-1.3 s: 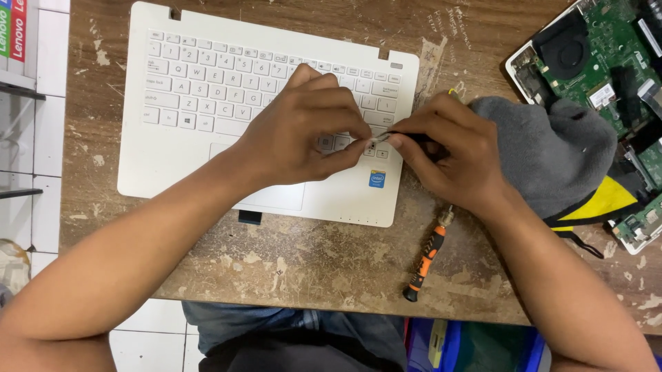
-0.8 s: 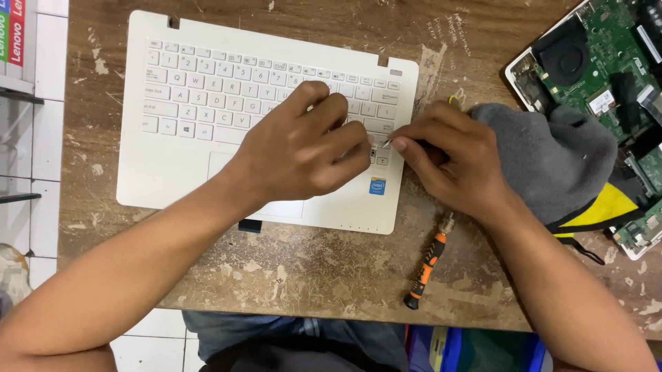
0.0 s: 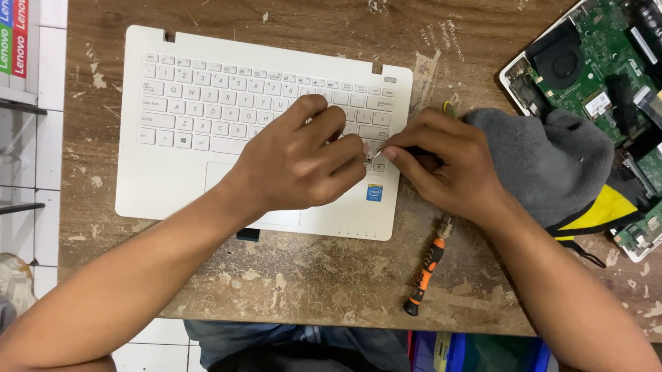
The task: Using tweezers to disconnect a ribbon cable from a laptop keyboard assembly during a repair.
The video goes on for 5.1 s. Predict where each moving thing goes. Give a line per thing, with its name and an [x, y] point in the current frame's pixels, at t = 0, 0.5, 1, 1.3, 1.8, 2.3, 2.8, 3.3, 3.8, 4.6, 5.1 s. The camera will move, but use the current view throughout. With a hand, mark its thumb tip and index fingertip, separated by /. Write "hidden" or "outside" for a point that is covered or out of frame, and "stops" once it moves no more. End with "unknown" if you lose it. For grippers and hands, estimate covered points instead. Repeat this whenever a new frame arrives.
left hand: [350, 131]/[339, 165] [349, 139]/[339, 169] [354, 141]/[344, 168] [355, 131]/[358, 152] [374, 142]/[357, 149] [372, 145]/[361, 153] [371, 144]/[359, 153] [371, 145]/[357, 155] [371, 146]/[357, 153] [370, 152]/[363, 150] [350, 152]/[342, 155]

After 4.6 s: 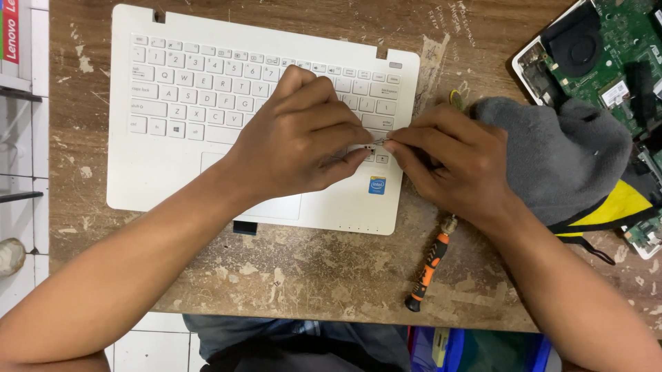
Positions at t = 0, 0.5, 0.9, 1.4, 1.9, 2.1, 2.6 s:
left hand: [375, 143]/[367, 141] [353, 143]/[345, 146] [371, 167]/[365, 147] [368, 160]/[365, 157] [365, 159]/[360, 156] [362, 158]/[356, 156] [359, 155]/[352, 155]

